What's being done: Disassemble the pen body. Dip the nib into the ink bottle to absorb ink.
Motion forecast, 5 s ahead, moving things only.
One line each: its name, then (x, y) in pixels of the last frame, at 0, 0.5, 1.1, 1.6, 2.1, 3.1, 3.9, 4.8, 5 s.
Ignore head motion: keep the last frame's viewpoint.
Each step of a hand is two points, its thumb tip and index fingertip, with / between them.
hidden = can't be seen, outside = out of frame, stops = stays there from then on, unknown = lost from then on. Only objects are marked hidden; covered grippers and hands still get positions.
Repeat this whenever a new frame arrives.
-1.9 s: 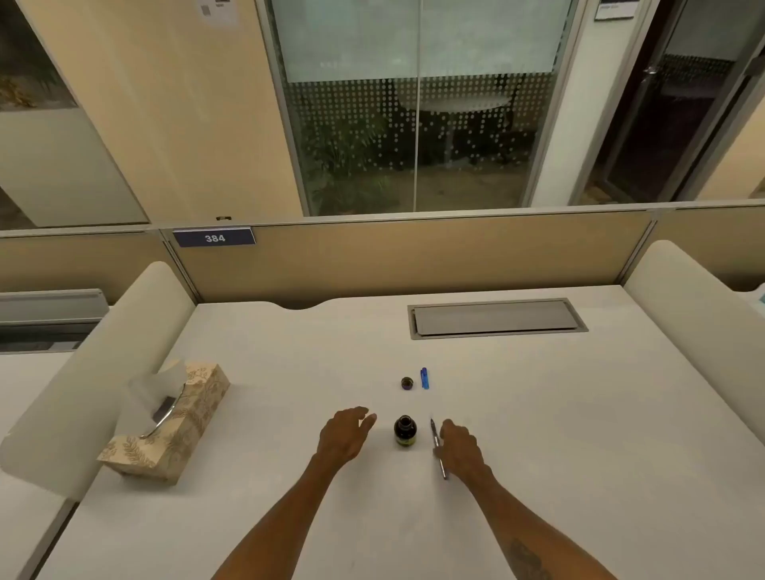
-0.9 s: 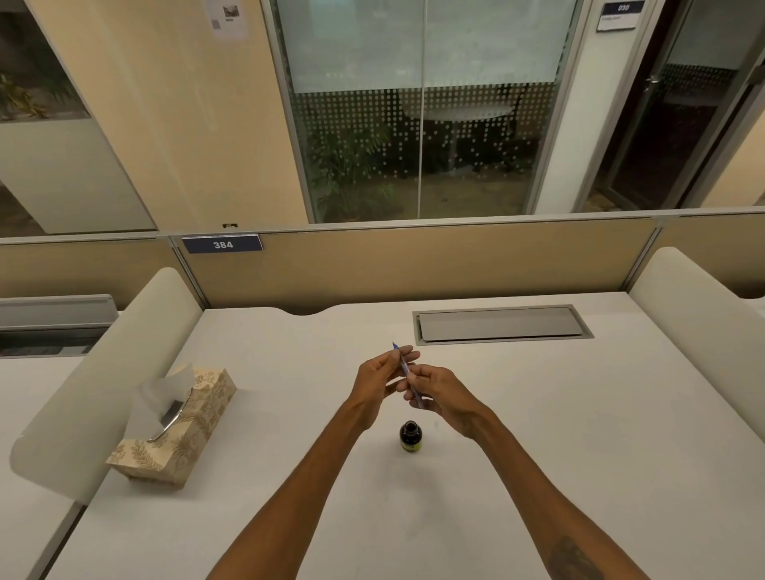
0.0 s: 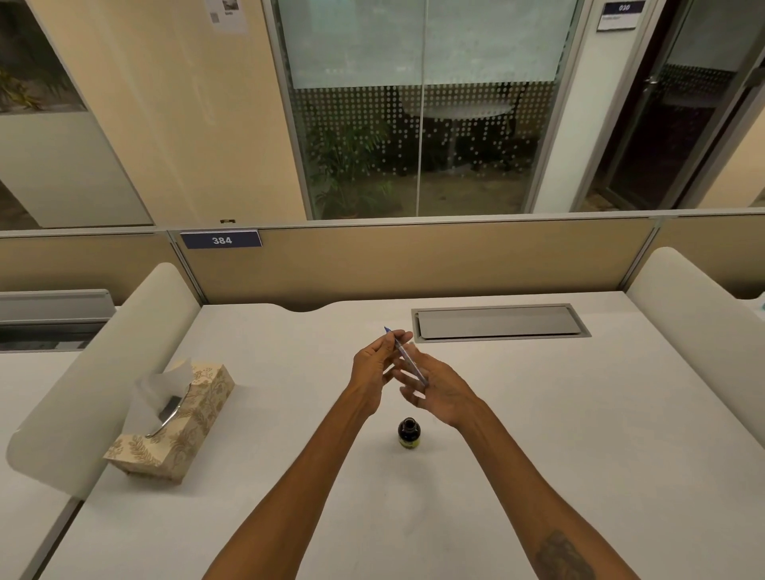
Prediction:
pen nib section with red-tipped ink converter: (396, 341) (393, 336) (393, 336) (393, 336) (390, 338) (398, 358) (402, 367) (429, 409) (427, 411)
silver and blue pen barrel: (416, 370) (415, 367) (416, 365) (420, 369) (422, 376) (402, 372) (404, 382) (368, 442) (373, 439)
left hand: (390, 338)/(406, 336) (388, 334)/(404, 333) (386, 331)/(402, 330) (386, 332)/(403, 331) (379, 331)/(395, 327) (385, 348)/(399, 341) (388, 358)/(399, 352) (363, 403)/(374, 402) (372, 403)/(383, 405)
right hand: (409, 348)/(398, 356) (407, 349)/(398, 354) (410, 354)/(404, 357) (413, 356)/(406, 360) (416, 362)/(410, 363) (405, 376)/(405, 370) (423, 382)/(419, 380) (454, 404)/(448, 403) (450, 404)/(445, 404)

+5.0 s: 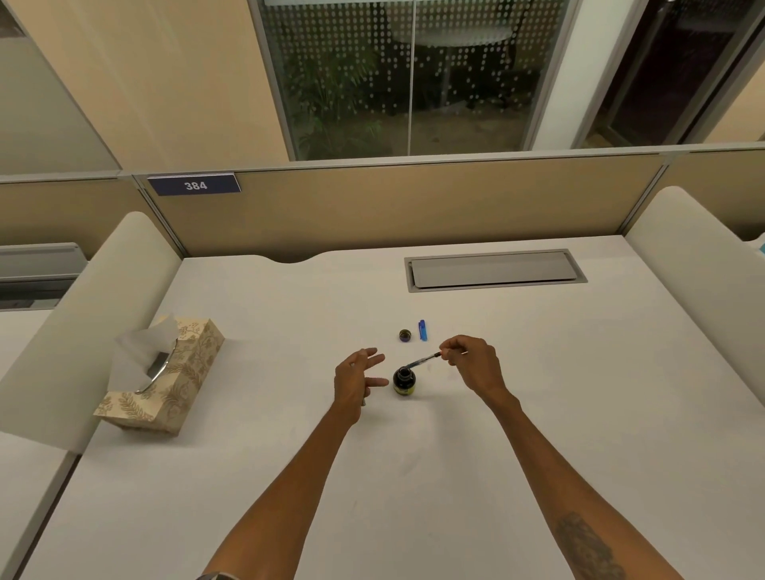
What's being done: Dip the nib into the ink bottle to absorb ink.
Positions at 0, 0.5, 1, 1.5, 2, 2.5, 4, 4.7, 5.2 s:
silver and blue pen barrel: (369, 388) (382, 380) (393, 373) stops
left hand: (367, 354)/(377, 355) (404, 378)/(399, 361) (406, 374)/(404, 361) stops
right hand: (446, 352)/(441, 352) (428, 351)/(423, 351) (418, 352)/(419, 348) (416, 353)/(414, 346) (416, 351)/(415, 346) (414, 353)/(417, 351) (419, 350)/(427, 356) (421, 344)/(430, 355) (420, 349)/(424, 352)

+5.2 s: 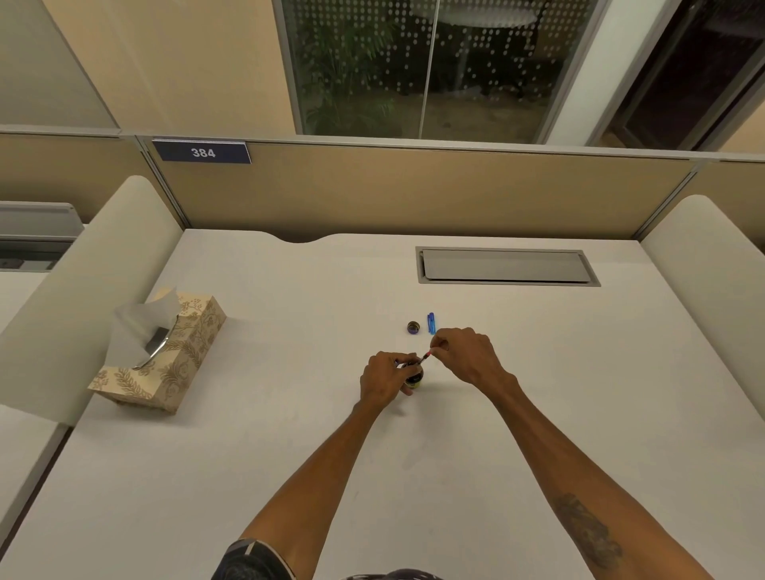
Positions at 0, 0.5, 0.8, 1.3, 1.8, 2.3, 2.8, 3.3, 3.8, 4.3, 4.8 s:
silver and blue pen barrel: (402, 365) (403, 363) (402, 364) (402, 364) (403, 363) (403, 363) (403, 363) (402, 364) (387, 365) (371, 367) (369, 371)
left hand: (418, 367)/(416, 362) (419, 368)/(416, 362) (419, 368)/(418, 363) (419, 368)/(417, 362) (420, 369)/(417, 363) (418, 368)/(416, 362) (418, 368)/(416, 362) (419, 368)/(417, 362) (411, 359)/(403, 346) (391, 355)/(388, 352) (391, 360)/(389, 359)

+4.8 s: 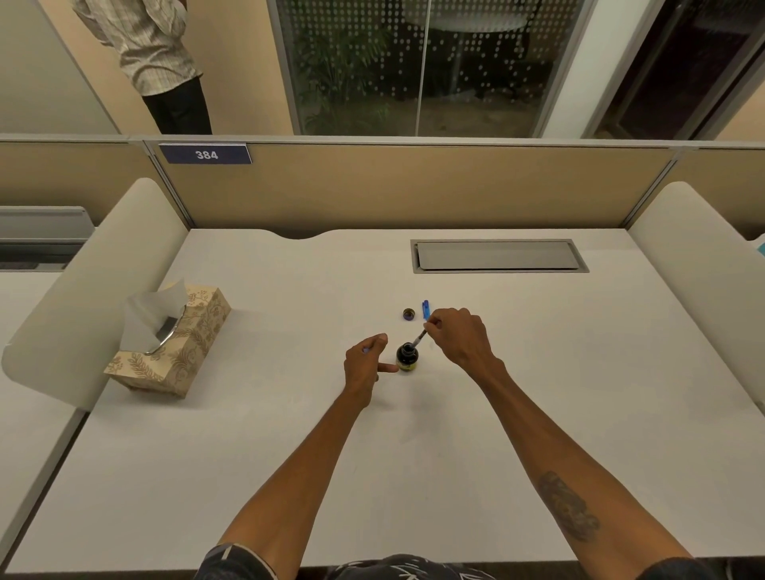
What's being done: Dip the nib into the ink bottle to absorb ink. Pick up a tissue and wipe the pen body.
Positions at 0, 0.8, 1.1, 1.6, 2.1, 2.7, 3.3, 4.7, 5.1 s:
pen nib section with red-tipped ink converter: (420, 337) (421, 337) (420, 336) (421, 335) (429, 333) (434, 328) (425, 339) (352, 338) (307, 345)
silver and blue pen barrel: (366, 350) (370, 353) (370, 352) (370, 351) (369, 350) (384, 349) (395, 344) (329, 342) (287, 349)
left hand: (385, 339)/(385, 340) (392, 345)/(391, 344) (392, 344)/(391, 344) (391, 343)/(390, 343) (389, 333)/(392, 340) (408, 336)/(409, 337) (421, 335)/(417, 329) (343, 327)/(351, 324) (295, 338)/(307, 336)
right hand: (429, 320)/(433, 327) (432, 320)/(436, 328) (433, 319)/(436, 328) (431, 319)/(435, 327) (455, 328)/(449, 331) (450, 344)/(445, 343) (433, 359)/(428, 358) (395, 317)/(390, 313) (357, 317)/(351, 313)

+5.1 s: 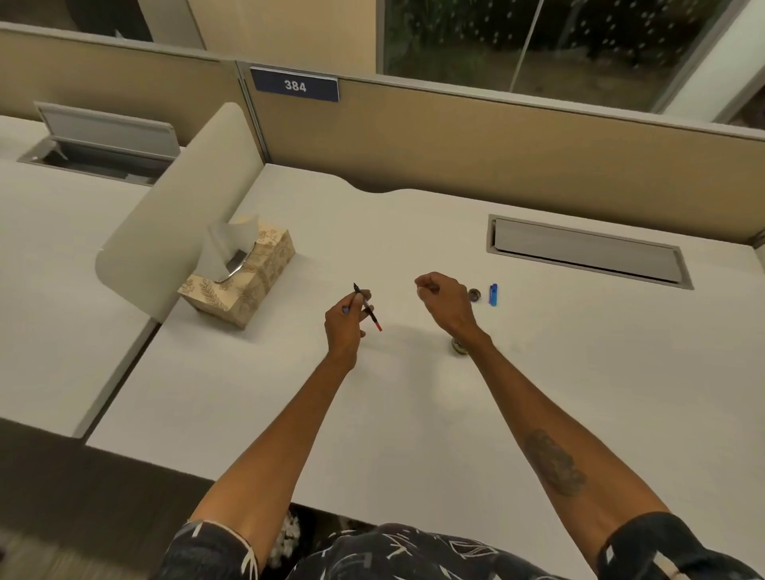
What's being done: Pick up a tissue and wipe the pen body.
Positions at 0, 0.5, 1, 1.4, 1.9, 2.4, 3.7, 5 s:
pen nib section with red-tipped ink converter: (368, 307) (313, 306) (290, 312) (265, 300) (271, 303) (266, 299) (416, 280) (546, 321)
silver and blue pen barrel: (348, 307) (294, 307) (272, 310) (248, 303) (249, 299) (249, 298) (391, 279) (519, 303)
white tissue: (227, 248) (227, 248) (227, 248) (227, 248) (227, 248) (224, 250) (476, 244) (547, 319)
left hand: (358, 298)/(369, 298) (300, 296)/(311, 292) (279, 298)/(288, 293) (252, 290)/(258, 284) (254, 289)/(258, 283) (256, 286)/(262, 280) (412, 262)/(420, 261) (541, 302)/(557, 298)
right hand: (425, 290)/(419, 284) (350, 275)/(344, 268) (243, 254)/(245, 220) (209, 276)/(201, 233) (206, 265)/(212, 214) (231, 228)/(230, 234) (503, 237)/(501, 225) (569, 301)/(553, 289)

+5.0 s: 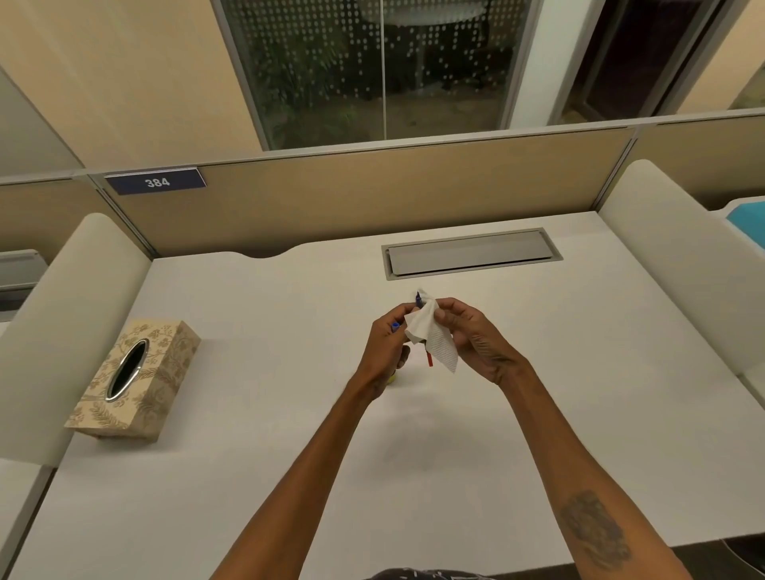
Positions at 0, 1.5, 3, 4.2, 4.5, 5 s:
pen nib section with red-tipped ink converter: (424, 334) (417, 313) (435, 314) (426, 304) (427, 307) (423, 312)
silver and blue pen barrel: (397, 325) (390, 311) (403, 302) (394, 301) stops
white tissue: (432, 330) (432, 315) (450, 308) (451, 306) (447, 311) (439, 294)
left hand: (415, 318)/(426, 311) (417, 302)/(413, 292) (435, 298)/(436, 293) (425, 287)/(425, 282) (426, 291)/(426, 284) (427, 294)/(426, 288)
right hand: (434, 310)/(424, 303) (448, 291)/(425, 284) (451, 291)/(435, 285) (456, 282)/(451, 273) (442, 285)/(444, 274) (453, 278)/(436, 275)

